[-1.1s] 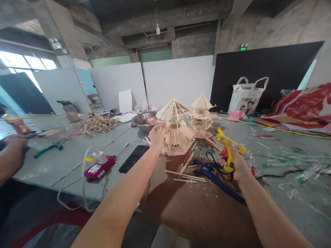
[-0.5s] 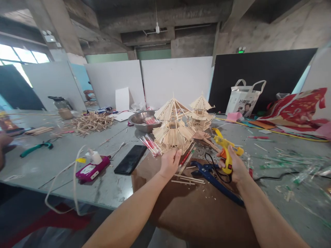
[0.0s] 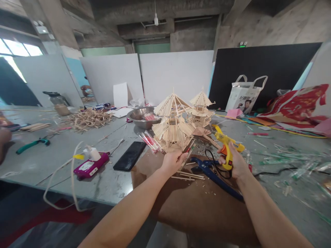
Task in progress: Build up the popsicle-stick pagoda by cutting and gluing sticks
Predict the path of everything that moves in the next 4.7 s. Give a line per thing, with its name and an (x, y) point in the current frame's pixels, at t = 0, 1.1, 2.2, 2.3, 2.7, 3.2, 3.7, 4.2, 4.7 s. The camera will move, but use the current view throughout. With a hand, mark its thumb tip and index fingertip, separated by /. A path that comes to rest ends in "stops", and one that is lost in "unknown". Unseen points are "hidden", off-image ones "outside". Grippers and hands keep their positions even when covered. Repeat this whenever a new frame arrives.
left hand: (186, 154)/(182, 162) (159, 117)/(160, 119) (159, 136)/(159, 140) (164, 139)/(163, 144) (168, 136)/(163, 144) (190, 157)/(184, 160) (184, 158)/(187, 161) (190, 174)/(184, 171) (182, 175)/(182, 175)
right hand: (231, 143)/(222, 149) (230, 143)/(224, 149) (229, 143)/(222, 149) (229, 143)/(222, 149) (230, 143)/(223, 149) (231, 142)/(224, 147) (232, 142)/(227, 145) stops

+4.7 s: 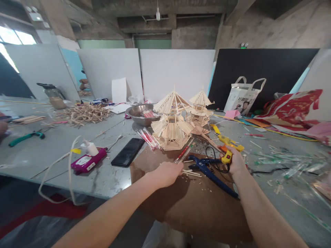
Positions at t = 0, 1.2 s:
left hand: (180, 172)/(180, 172) (175, 152)/(170, 158)

